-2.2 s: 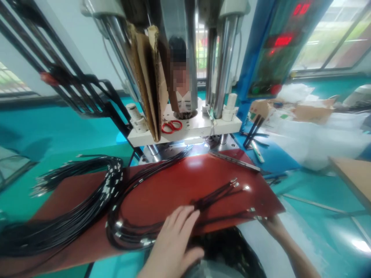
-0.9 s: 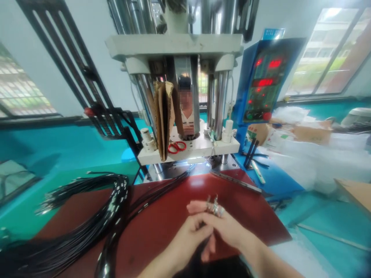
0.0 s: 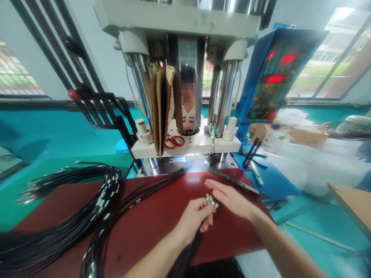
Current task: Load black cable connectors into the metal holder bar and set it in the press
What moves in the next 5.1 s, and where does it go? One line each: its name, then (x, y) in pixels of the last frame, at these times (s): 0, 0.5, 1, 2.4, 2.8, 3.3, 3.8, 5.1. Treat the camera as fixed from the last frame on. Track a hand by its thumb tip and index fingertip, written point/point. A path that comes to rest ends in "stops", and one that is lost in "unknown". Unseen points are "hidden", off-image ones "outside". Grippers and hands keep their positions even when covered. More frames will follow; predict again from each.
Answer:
black cable bundle with metal connectors: (191, 247) (180, 256) (183, 266) (186, 255) (184, 263) (183, 265) (181, 260) (181, 261)
metal holder bar: (234, 180) (226, 187) (219, 193) (215, 195) (211, 196) (210, 198) (213, 195) (211, 198)
left hand: (214, 204)/(213, 212) (205, 203)/(201, 207) (213, 218)/(209, 218) (205, 203)/(208, 211) (215, 213)/(210, 214) (214, 214)/(211, 216) (206, 199)/(207, 206) (205, 198)/(202, 208)
right hand: (217, 192)/(210, 180) (240, 206)/(238, 206) (226, 204)/(220, 195) (222, 204)/(217, 197) (221, 206)/(214, 199) stops

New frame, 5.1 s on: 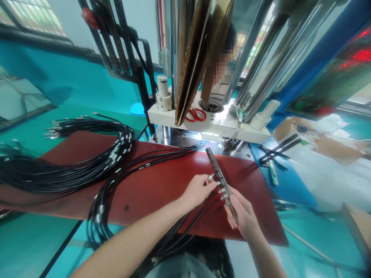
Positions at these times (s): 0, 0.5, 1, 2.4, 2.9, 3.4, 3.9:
black cable bundle with metal connectors: (183, 230) (183, 229) (180, 227) (183, 226) (183, 225) (183, 225) (180, 220)
metal holder bar: (222, 184) (219, 184) (221, 186) (218, 186) (216, 185) (219, 186) (213, 188)
left hand: (217, 182)/(211, 190) (214, 179)/(210, 185) (207, 174)/(205, 181) (205, 174)/(199, 180) (206, 175)/(199, 180) (202, 169)/(199, 179) (201, 171)/(197, 179)
right hand: (230, 193)/(222, 185) (227, 194)/(220, 186) (228, 196)/(222, 188) (226, 197)/(219, 189) (223, 198)/(216, 186) (226, 196)/(218, 188) (220, 197)/(212, 188)

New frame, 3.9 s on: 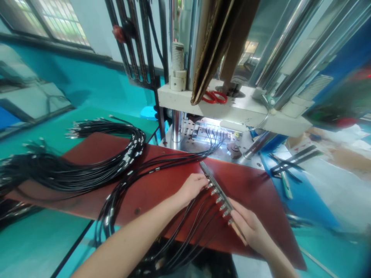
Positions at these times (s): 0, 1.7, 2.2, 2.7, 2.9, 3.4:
black cable bundle with metal connectors: (190, 230) hidden hidden hidden hidden (208, 208)
metal holder bar: (221, 197) (212, 184) stops
black cable bundle with white labels: (126, 181) (163, 167) (161, 169) (172, 179) (174, 189) (172, 201)
metal holder bar: hidden hidden hidden (223, 138) (218, 147) (254, 166)
left hand: (210, 179)/(206, 187) (199, 160)/(200, 157) (198, 157)/(201, 156) (217, 194)/(216, 192) (233, 193)/(240, 193) (263, 249)/(253, 260)

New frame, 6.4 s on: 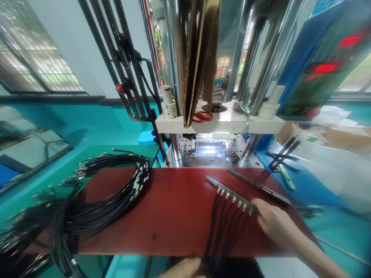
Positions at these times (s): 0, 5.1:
black cable bundle with metal connectors: (220, 232) (213, 181)

